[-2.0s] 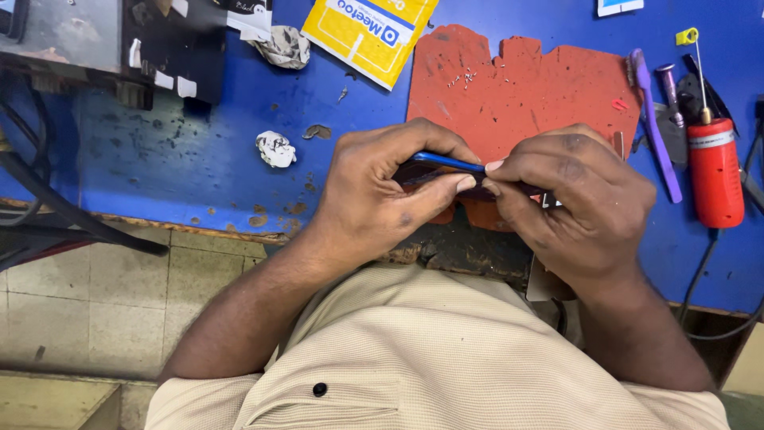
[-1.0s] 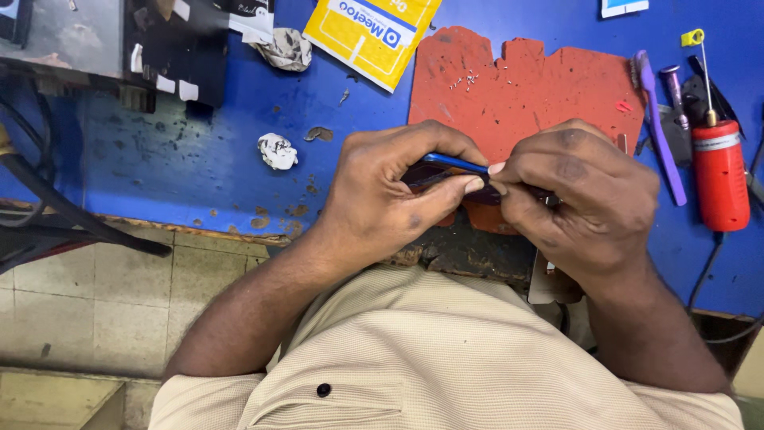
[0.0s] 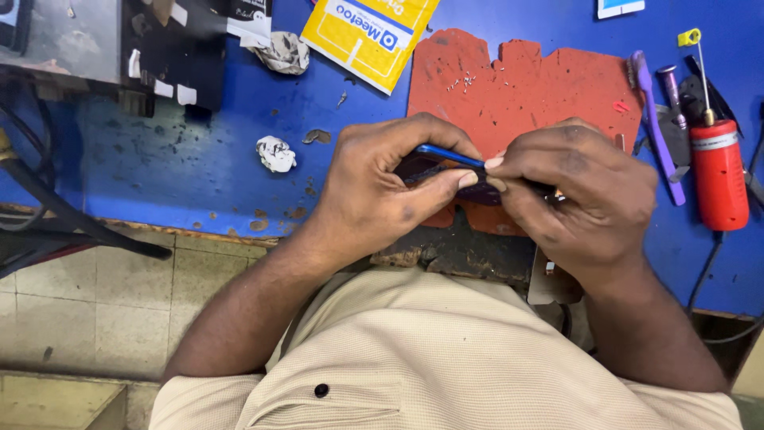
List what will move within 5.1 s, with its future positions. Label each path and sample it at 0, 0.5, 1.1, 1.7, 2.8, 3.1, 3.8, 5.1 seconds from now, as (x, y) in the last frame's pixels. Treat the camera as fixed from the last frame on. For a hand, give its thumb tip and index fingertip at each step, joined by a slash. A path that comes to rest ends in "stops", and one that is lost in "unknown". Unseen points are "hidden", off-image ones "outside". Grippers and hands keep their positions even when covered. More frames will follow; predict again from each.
blue smartphone: (472, 171) (478, 145) (505, 124) (499, 131) (456, 176) (462, 185) (484, 183) (490, 175)
metal tweezers: (620, 142) (620, 142) (620, 142) (620, 142) (620, 142) (620, 142) (620, 142) (618, 173)
left hand: (467, 175)/(470, 152) (452, 118)/(457, 64) (484, 189)/(475, 167) (475, 196)/(454, 83) (445, 198)/(429, 81) (446, 203)/(456, 108) (449, 196)/(464, 181) (453, 184)/(473, 168)
right hand: (497, 171)/(504, 160) (513, 182)/(507, 143) (513, 200)/(514, 139) (510, 204)/(512, 133) (601, 161)/(610, 155) (560, 227)/(585, 176) (544, 187)/(569, 180) (616, 208)/(639, 166)

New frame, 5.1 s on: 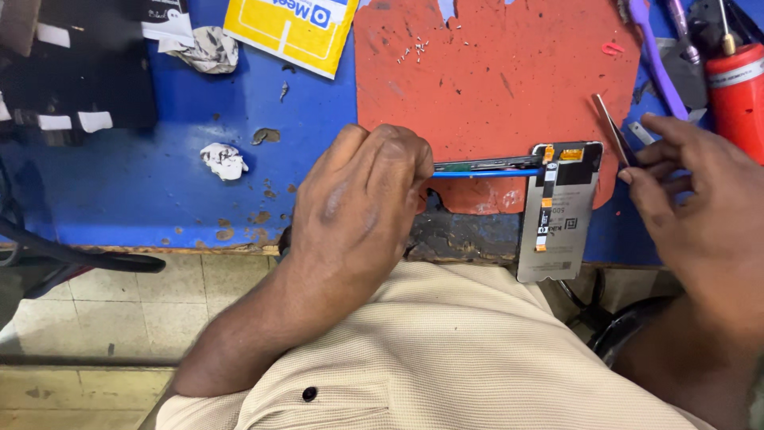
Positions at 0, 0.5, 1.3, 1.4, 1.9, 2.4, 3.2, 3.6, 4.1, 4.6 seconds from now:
metal tweezers: (620, 139) (639, 131) (615, 164) (603, 180) (557, 152) (570, 161) (472, 212) (491, 113) (511, 11) (563, 2)
left hand: (407, 184)/(418, 169) (408, 181)/(419, 174) (402, 185)/(418, 175) (400, 184)/(419, 171) (414, 178)/(439, 117) (432, 173)/(424, 165) (431, 186)/(422, 173) (431, 189)/(425, 171) (435, 187)/(429, 169) (435, 185)/(428, 163)
right hand: (628, 175)/(654, 122) (645, 130)/(670, 90) (542, 180)/(561, 158) (536, 185)/(556, 168) (518, 165)/(525, 131) (504, 172)/(515, 154) (460, 174)/(482, 168) (505, 98)/(516, 78) (494, 26)/(497, 19) (537, 24)/(532, 9)

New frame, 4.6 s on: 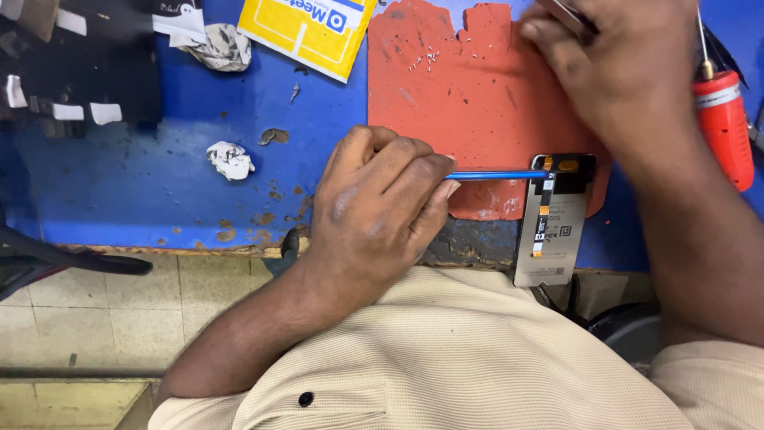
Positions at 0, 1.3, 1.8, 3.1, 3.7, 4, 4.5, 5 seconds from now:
blue smartphone: (457, 176) (480, 197) (489, 175) (453, 198) (450, 197) (450, 194) (449, 195) (453, 182)
metal tweezers: (574, 16) (593, 106) stops
left hand: (450, 187)/(446, 166) (424, 174)/(445, 147) (434, 191)/(448, 166) (424, 185)/(416, 159) (425, 186)/(419, 160) (425, 183)/(420, 157) (422, 183)/(421, 155) (427, 245)/(406, 113)
right hand: (546, 35)/(543, 21) (576, 155)/(570, 146) (544, 162)/(563, 152) (433, 222)/(481, 160) (429, 229)/(479, 159) (432, 230)/(487, 157) (430, 231)/(477, 161) (454, 267)/(476, 117)

